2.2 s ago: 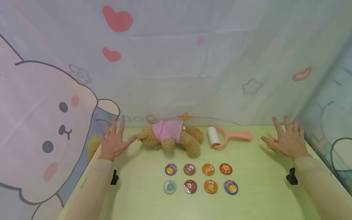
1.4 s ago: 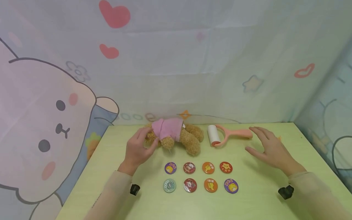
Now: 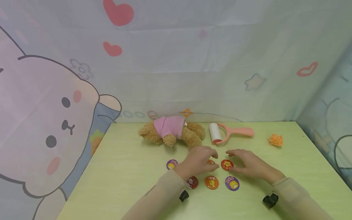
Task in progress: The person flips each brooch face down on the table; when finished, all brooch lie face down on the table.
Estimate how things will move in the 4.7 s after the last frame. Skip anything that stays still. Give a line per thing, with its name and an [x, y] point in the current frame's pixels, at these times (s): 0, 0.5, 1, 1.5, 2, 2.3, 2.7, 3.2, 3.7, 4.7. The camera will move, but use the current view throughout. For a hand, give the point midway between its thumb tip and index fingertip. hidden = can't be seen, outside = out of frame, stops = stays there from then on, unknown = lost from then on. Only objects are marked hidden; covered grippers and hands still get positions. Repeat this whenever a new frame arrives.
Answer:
left hand: [214, 159] [215, 162] [216, 162] [218, 162] [219, 163] [219, 163] [220, 163] [221, 161] [221, 161] [220, 157]

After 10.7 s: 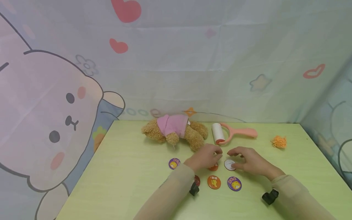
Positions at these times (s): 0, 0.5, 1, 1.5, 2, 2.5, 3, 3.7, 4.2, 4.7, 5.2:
left hand: [218, 152] [215, 153] [210, 157] [206, 160] [205, 161] [207, 162] [207, 162] [208, 160] stops
right hand: [225, 157] [218, 157] [213, 159] stops

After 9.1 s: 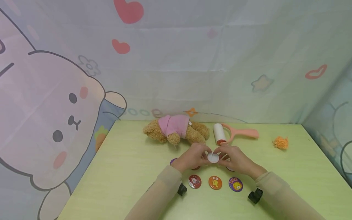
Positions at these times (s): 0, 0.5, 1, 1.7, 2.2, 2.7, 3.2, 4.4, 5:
left hand: [208, 155] [208, 156] [208, 158] [209, 159] [209, 159] [208, 160] [208, 159] [197, 158] [191, 159]
right hand: [212, 156] [212, 156] [211, 158] [212, 161] [212, 161] [212, 161] [211, 160] [201, 159] [197, 160]

